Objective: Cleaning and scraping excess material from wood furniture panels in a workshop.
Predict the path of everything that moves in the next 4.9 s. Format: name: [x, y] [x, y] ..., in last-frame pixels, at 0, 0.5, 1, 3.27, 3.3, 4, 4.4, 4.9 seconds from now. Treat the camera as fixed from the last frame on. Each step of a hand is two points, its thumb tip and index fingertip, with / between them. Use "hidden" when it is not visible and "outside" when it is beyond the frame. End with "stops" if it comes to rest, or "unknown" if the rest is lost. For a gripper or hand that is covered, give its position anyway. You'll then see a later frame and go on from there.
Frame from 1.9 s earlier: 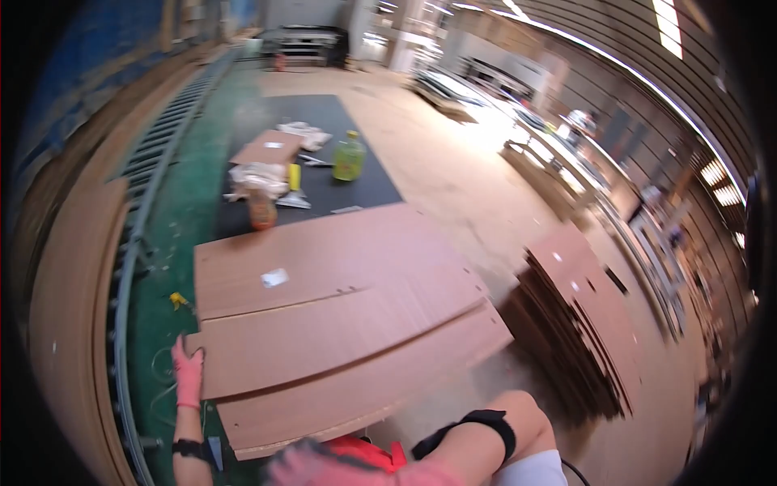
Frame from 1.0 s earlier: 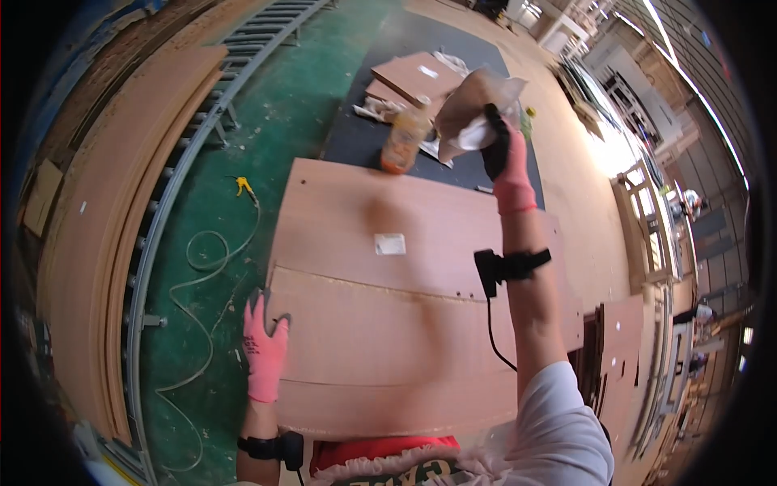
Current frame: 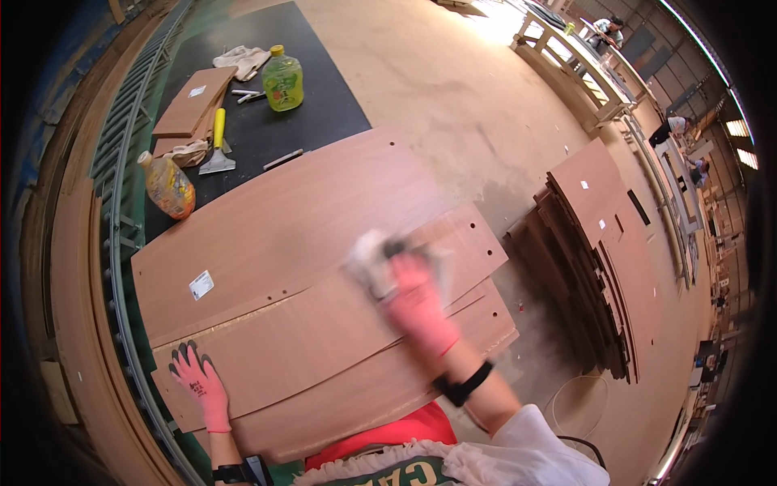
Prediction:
white wiping cloth: [391, 264] [500, 212] [460, 330] [162, 440] [163, 445] outside outside outside
left hand: [204, 364]/[187, 348] [197, 360]/[182, 345] [196, 359]/[183, 344] [215, 388]/[216, 387] [216, 392]/[215, 389] [230, 418]/[227, 386] [198, 395]/[207, 380] [230, 411]/[217, 373]
right hand: [378, 287]/[387, 263] [447, 220]/[462, 202] [378, 363]/[372, 335] [244, 339]/[235, 338] [247, 339]/[237, 338] [258, 380]/[231, 353] [299, 342]/[287, 304] [292, 372]/[264, 352]

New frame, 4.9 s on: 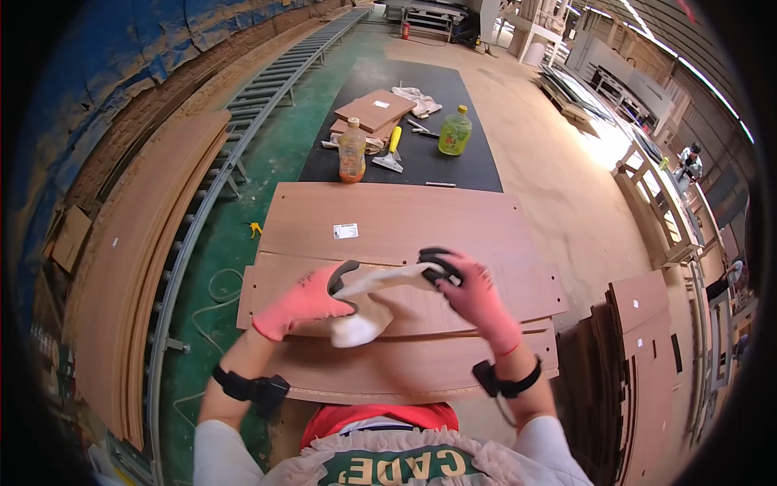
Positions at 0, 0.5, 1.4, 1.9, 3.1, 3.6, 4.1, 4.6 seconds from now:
white wiping cloth: [370, 304] [411, 254] [386, 271] [391, 286] [386, 314] [381, 321] [368, 319] [379, 299]
left hand: [352, 303]/[360, 272] [337, 267]/[345, 235] [326, 258]/[329, 244] [354, 250]/[344, 257] [342, 312]/[375, 303] [339, 308]/[369, 304] [342, 309]/[365, 304] [358, 289]/[362, 282]
right hand: [435, 285]/[427, 261] [487, 256]/[480, 240] [467, 264]/[460, 262] [445, 240]/[448, 250] [403, 301]/[384, 303] [401, 308]/[398, 320] [409, 319]/[407, 310] [392, 294]/[382, 282]

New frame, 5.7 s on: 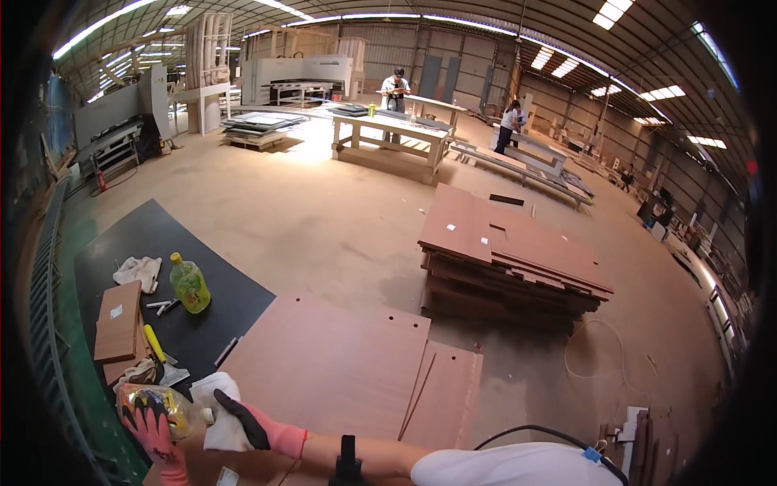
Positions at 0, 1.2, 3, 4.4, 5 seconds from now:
white wiping cloth: [221, 411] outside [395, 309] outside [389, 307]
narrow grooved wood panel: [370, 407] [370, 407] [348, 452] [367, 450] [348, 426]
orange-labelled plastic bottle: [160, 411] [137, 412] stops
left hand: [172, 432]/[157, 419] [141, 434]/[116, 433] unknown
right hand: [218, 392]/[202, 406] outside/[320, 475] [394, 318]/[400, 314] outside/[354, 484] [400, 311]/[394, 308]

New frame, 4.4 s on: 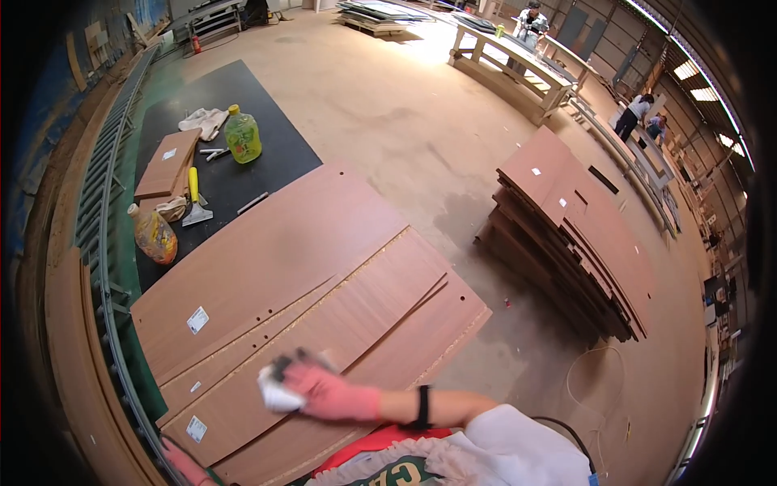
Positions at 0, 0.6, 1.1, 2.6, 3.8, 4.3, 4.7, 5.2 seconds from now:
white wiping cloth: [288, 383] [426, 213] hidden [162, 422] [167, 475] [218, 468] [209, 462] [172, 439]
narrow grooved wood panel: [322, 343] [332, 313] [342, 307] [262, 381] [248, 391] [234, 402] stops
left hand: [169, 447]/[158, 443] [215, 317]/[207, 309] [247, 272]/[246, 268] [175, 437]/[174, 420] [198, 473]/[201, 455] [190, 472]/[196, 455] unknown
right hand: [298, 387]/[293, 369] [435, 221]/[432, 217] [233, 403]/[221, 383] [171, 439]/[160, 421] [157, 462]/[165, 465] [235, 482]/[212, 460] [223, 474]/[204, 452] [188, 452]/[163, 428]

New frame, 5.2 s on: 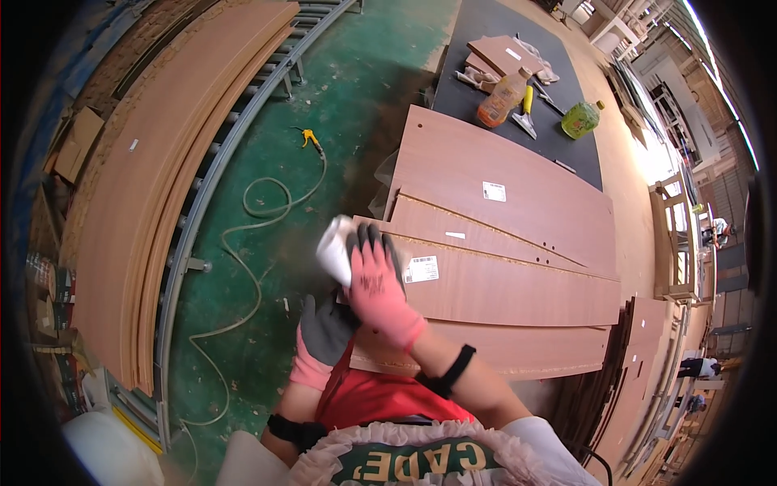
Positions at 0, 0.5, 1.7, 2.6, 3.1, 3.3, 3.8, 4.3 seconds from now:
white wiping cloth: [348, 253] [366, 358] [525, 336] [583, 415] [610, 425] [615, 419] [630, 379] [635, 361]
narrow grooved wood panel: [500, 288] [495, 286] [538, 292] [618, 406] [635, 408] [636, 402] [641, 371] [647, 355]
left hand: [308, 295]/[345, 282] [294, 286]/[324, 279] [320, 236]/[313, 236] [579, 346]/[581, 328] [619, 350]/[615, 343] [616, 343]/[610, 344] [611, 353]/[606, 352] [617, 350]/[609, 349]
right hand: [348, 279]/[358, 236] [385, 355]/[372, 367] [545, 342]/[521, 332] [589, 421]/[585, 408] [616, 427]/[607, 422] [621, 420]/[616, 415] [634, 378]/[630, 375] [639, 361]/[635, 360]

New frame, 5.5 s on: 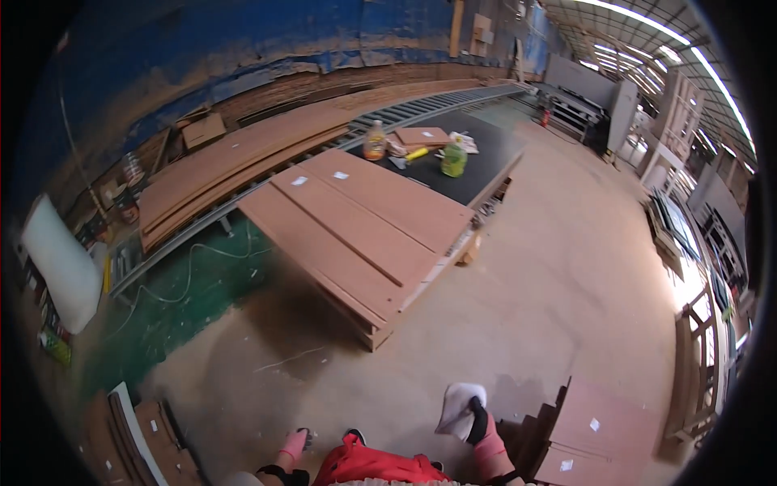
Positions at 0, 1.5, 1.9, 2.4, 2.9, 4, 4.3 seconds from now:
white wiping cloth: [460, 409] [314, 206] [321, 214] [367, 212] [240, 203] [459, 287] [420, 242]
left hand: [306, 431]/[311, 433] [256, 180]/[256, 179] [278, 172]/[280, 172] [276, 186]/[277, 184] [225, 193]/[224, 185] [293, 183]/[289, 178] [293, 185]/[287, 179]
right hand: [476, 398]/[460, 397] [307, 214]/[317, 203] [312, 224]/[325, 215] [356, 219]/[371, 212] [238, 208]/[244, 200] [448, 282]/[458, 292] [408, 249]/[430, 242]

